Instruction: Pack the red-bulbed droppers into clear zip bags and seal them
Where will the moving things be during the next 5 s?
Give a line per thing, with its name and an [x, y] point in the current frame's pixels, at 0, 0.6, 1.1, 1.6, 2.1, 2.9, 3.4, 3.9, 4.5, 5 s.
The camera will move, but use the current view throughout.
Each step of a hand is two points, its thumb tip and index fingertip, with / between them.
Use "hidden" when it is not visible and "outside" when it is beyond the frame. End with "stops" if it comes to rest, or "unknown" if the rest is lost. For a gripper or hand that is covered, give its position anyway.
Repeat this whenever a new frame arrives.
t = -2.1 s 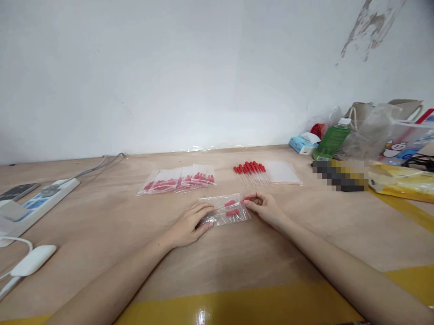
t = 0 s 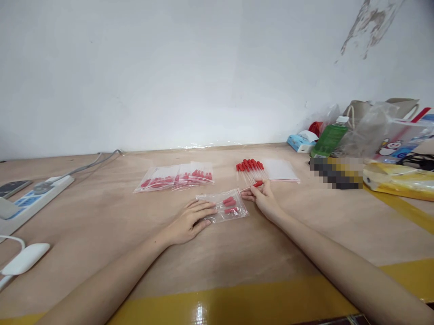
clear zip bag: [223, 207] [222, 207] [222, 206] [222, 207] [225, 211] [224, 211] [225, 210] [225, 209] [249, 187] [216, 171]
red-bulbed dropper: [250, 188] [235, 199] [222, 203] hidden hidden hidden hidden hidden hidden hidden
red-bulbed dropper: hidden hidden hidden [241, 171] [252, 182] [242, 198] [226, 204] [223, 204] hidden hidden
left hand: [209, 221]/[219, 212] [210, 221]/[216, 202] [209, 221]/[218, 207] [209, 222]/[217, 211] [210, 223]/[219, 216] [209, 221]/[217, 206] stops
right hand: [250, 185]/[258, 182] [242, 200]/[243, 194] [242, 197]/[242, 188] [234, 175]/[237, 168] [247, 178]/[254, 162] [247, 195]/[254, 192] [237, 200]/[236, 199] [239, 194]/[239, 198] [263, 177]/[260, 178] [221, 172]/[222, 174]

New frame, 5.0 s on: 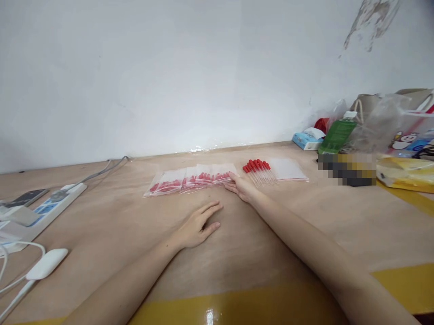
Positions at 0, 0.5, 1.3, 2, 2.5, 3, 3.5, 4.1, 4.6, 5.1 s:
clear zip bag: hidden [285, 167] [232, 203] [232, 219] [232, 220] [231, 213] stops
red-bulbed dropper: hidden hidden hidden [258, 172] [255, 163] [253, 178] [249, 191] [262, 198] [248, 204] [236, 209]
left hand: [219, 224]/[224, 207] [218, 225]/[225, 212] [204, 208]/[202, 188] [219, 222]/[225, 218] [221, 228]/[226, 216] [220, 226]/[225, 214] [219, 223]/[225, 213] [218, 222]/[224, 207] stops
right hand: [228, 174]/[229, 176] [280, 175]/[287, 176] [242, 202]/[236, 190] [258, 176]/[261, 178] [261, 171]/[262, 173] [256, 159]/[258, 165] [243, 186]/[242, 191] [266, 198]/[263, 201] [254, 206]/[249, 205] [246, 207]/[242, 203]

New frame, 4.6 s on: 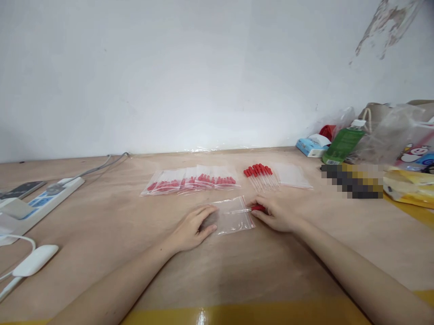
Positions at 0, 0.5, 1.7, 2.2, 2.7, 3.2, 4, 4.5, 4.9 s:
red-bulbed dropper: [247, 209] [234, 214] [230, 221] [231, 221] [231, 221] [230, 221] [230, 224] stops
red-bulbed dropper: hidden hidden hidden [254, 175] [262, 194] [246, 207] [230, 220] stops
left hand: [215, 226]/[220, 209] [216, 226]/[220, 208] [214, 224]/[210, 221] [215, 223]/[217, 218] [215, 224]/[219, 214] [214, 224]/[218, 210] [215, 224]/[220, 215] stops
right hand: [253, 212]/[248, 210] [245, 212]/[242, 208] [253, 189]/[255, 190] [250, 180]/[248, 171] [259, 192]/[270, 183] [252, 209]/[254, 207] [258, 190]/[257, 188] [254, 178]/[252, 178] unknown

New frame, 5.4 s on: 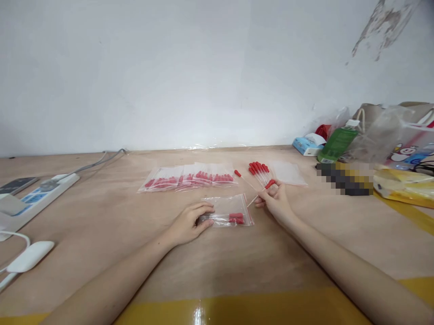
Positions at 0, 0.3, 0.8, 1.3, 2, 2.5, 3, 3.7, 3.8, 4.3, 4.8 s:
red-bulbed dropper: [261, 192] [246, 201] [238, 207] [229, 210] [228, 210] [228, 210] hidden hidden hidden hidden hidden
red-bulbed dropper: [243, 179] [243, 179] [243, 179] [243, 179] [261, 186] [256, 194] [230, 208] [226, 207] stops
right hand: [257, 192]/[270, 181] [252, 195]/[258, 195] [245, 209]/[246, 207] [246, 204]/[243, 201] [256, 184]/[263, 169] [252, 192]/[262, 186] [239, 208]/[237, 204] [241, 206]/[236, 205] [241, 209]/[234, 204] [259, 176]/[260, 175] [254, 168]/[255, 172]

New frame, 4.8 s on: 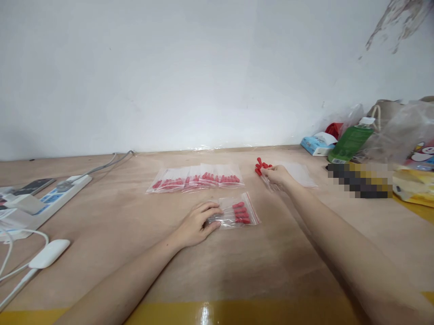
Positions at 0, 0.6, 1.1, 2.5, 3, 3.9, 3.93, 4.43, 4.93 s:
clear zip bag: [234, 211] [234, 211] [234, 210] [250, 206] [242, 176] stops
clear zip bag: hidden hidden hidden hidden hidden [290, 171] [288, 169] [228, 218] [231, 218]
red-bulbed dropper: [264, 169] [264, 191] [246, 203] hidden hidden hidden hidden hidden hidden
left hand: [219, 222]/[225, 213] [218, 222]/[225, 212] [219, 222]/[225, 211] [218, 219]/[221, 200] [218, 221]/[223, 204] [217, 221]/[222, 212] [217, 221]/[222, 212] [212, 214]/[215, 201] [220, 226]/[226, 216]
right hand: [260, 168]/[262, 173] [261, 186]/[271, 184] [248, 205]/[250, 201] [259, 193]/[256, 194] [248, 176]/[249, 174] [296, 174]/[296, 175] [297, 172]/[296, 172] [238, 216]/[229, 212] [260, 171]/[265, 167]

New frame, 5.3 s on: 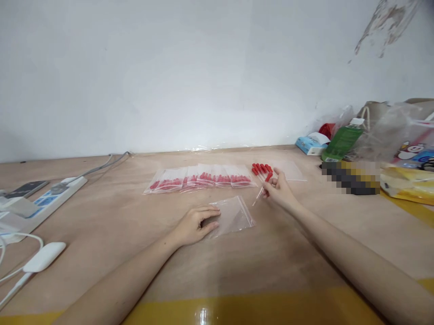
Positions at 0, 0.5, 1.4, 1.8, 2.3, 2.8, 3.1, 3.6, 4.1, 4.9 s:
red-bulbed dropper: [262, 189] [265, 193] [242, 207] [240, 207] [235, 213] [242, 208] [238, 211] [235, 213] stops
right hand: [263, 182]/[274, 166] [263, 190]/[271, 183] [252, 209]/[250, 206] [247, 208]/[246, 208] [243, 210]/[246, 209] [248, 204]/[255, 202] [248, 209]/[250, 209] [252, 203]/[256, 208] [250, 207]/[249, 206] [251, 216]/[243, 213]

